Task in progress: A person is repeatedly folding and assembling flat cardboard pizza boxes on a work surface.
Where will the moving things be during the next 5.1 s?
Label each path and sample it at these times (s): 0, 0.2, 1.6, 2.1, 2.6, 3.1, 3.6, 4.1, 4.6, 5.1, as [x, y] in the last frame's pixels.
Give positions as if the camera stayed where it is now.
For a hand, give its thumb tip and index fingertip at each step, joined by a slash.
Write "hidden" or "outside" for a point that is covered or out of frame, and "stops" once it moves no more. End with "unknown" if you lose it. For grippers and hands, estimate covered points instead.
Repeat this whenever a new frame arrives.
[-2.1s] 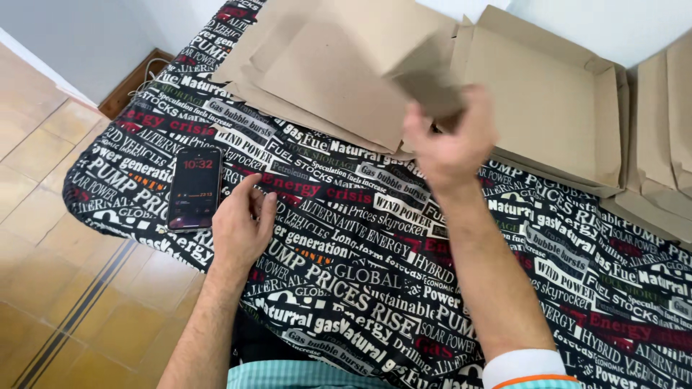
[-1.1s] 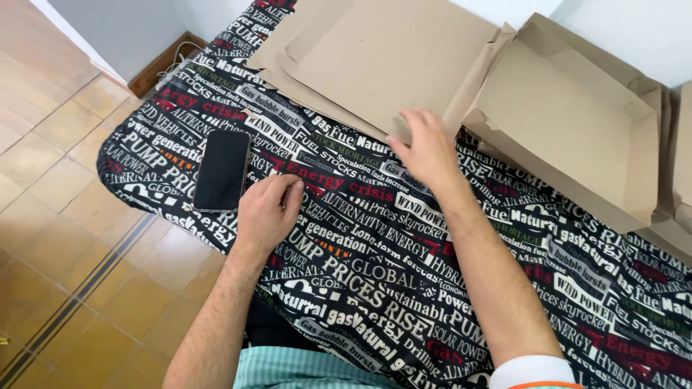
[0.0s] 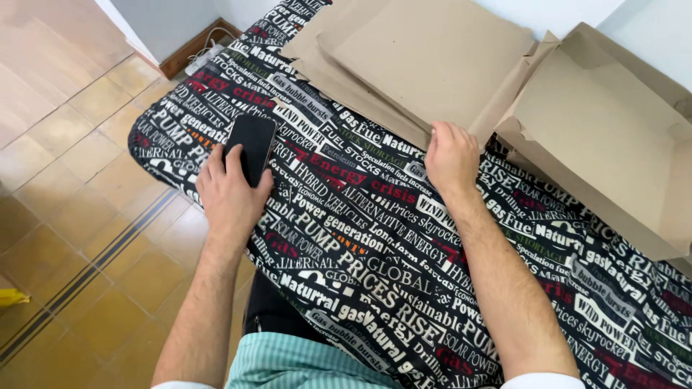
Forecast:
foldable cardboard pizza box blank: [424, 59] [413, 64] [396, 70] [365, 71] [354, 105] [357, 98] [347, 103] [349, 97] [367, 81] [382, 80]
black smartphone: [249, 149] [235, 129] [221, 126] stops
left hand: [265, 174]/[239, 149] [251, 155]/[227, 130] [270, 157]/[271, 143] [269, 138]/[246, 108] [324, 173]/[323, 160] [299, 154]/[295, 139] [316, 163]/[306, 153] [333, 171]/[317, 162] [370, 174]/[353, 162] [344, 146]/[331, 141]
right hand: [434, 132]/[429, 127] [423, 135]/[420, 130] [414, 141]/[411, 136] [396, 150]/[392, 146] [343, 191]/[340, 185] [369, 179]/[367, 167] [342, 193]/[361, 179] [344, 186]/[360, 183] [350, 179]/[368, 159] [355, 174]/[379, 150]

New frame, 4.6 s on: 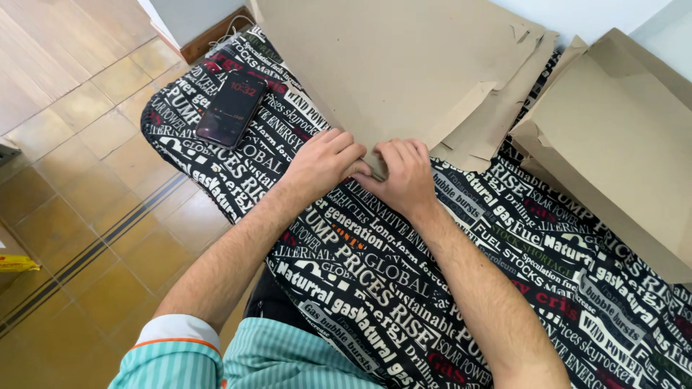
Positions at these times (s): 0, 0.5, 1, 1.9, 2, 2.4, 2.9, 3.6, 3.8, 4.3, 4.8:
foldable cardboard pizza box blank: [373, 63] [386, 68] [389, 62] [375, 56] [378, 56] [383, 53] [401, 49] [400, 53] [400, 54] [394, 61] [393, 64]
left hand: [375, 168]/[359, 154] [351, 137]/[339, 131] [360, 144]/[343, 143] [362, 152]/[365, 140] [348, 138]/[344, 118] [349, 143]/[356, 132] [318, 137]/[321, 112] [354, 133]/[343, 134] [353, 133]/[346, 133] [352, 131]/[346, 130] [349, 127]/[342, 126]
right hand: [355, 172]/[375, 153] [361, 167]/[388, 145] [387, 146]/[396, 141] [371, 156]/[373, 134] [387, 153]/[381, 141] [407, 142]/[405, 127] [420, 138]/[420, 134] [380, 154]/[388, 153] [385, 148]/[391, 149] [376, 155]/[384, 155] [374, 158]/[374, 157]

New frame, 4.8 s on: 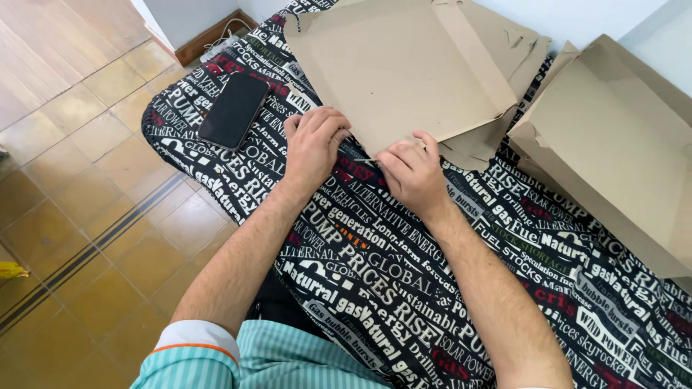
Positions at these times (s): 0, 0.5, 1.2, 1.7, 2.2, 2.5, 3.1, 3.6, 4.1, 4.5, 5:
foldable cardboard pizza box blank: [397, 67] [395, 66] [392, 73] [375, 69] [391, 72] [407, 70] [399, 66] [400, 67] [369, 70] [363, 71] [353, 76]
left hand: [353, 129]/[346, 127] [366, 141]/[359, 142] [379, 152]/[372, 151] [362, 140]/[358, 139] [373, 153]/[377, 155] [319, 122]/[329, 116] [361, 136]/[352, 137] [356, 128]/[352, 131] [366, 135]/[363, 140] [371, 139]/[368, 144] [385, 156]/[377, 159]
right hand: [378, 160]/[378, 158] [390, 152]/[403, 156] [373, 162]/[383, 134] [380, 155]/[391, 157] [391, 150]/[388, 139] [421, 146]/[420, 143] [389, 152]/[399, 149] [389, 150]/[396, 156] [372, 162]/[394, 129] [372, 167]/[392, 135] [367, 161]/[392, 126]

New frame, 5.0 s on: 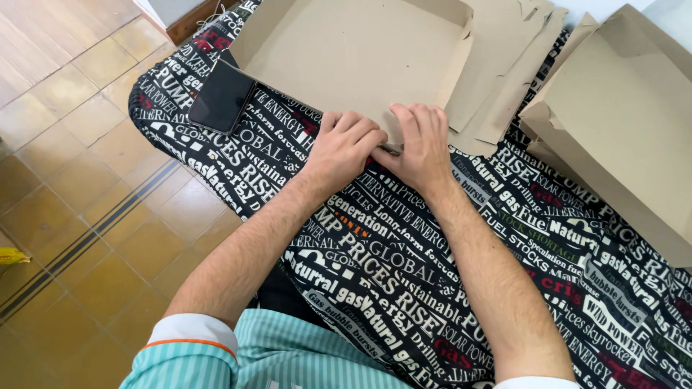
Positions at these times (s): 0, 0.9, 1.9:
foldable cardboard pizza box blank: [351, 52] [346, 55] [381, 46]
left hand: [386, 140]/[377, 143] [390, 146]/[376, 143] [373, 133]/[370, 131]
right hand: [367, 145]/[393, 106] [366, 152]/[400, 102] [389, 133]/[394, 121]

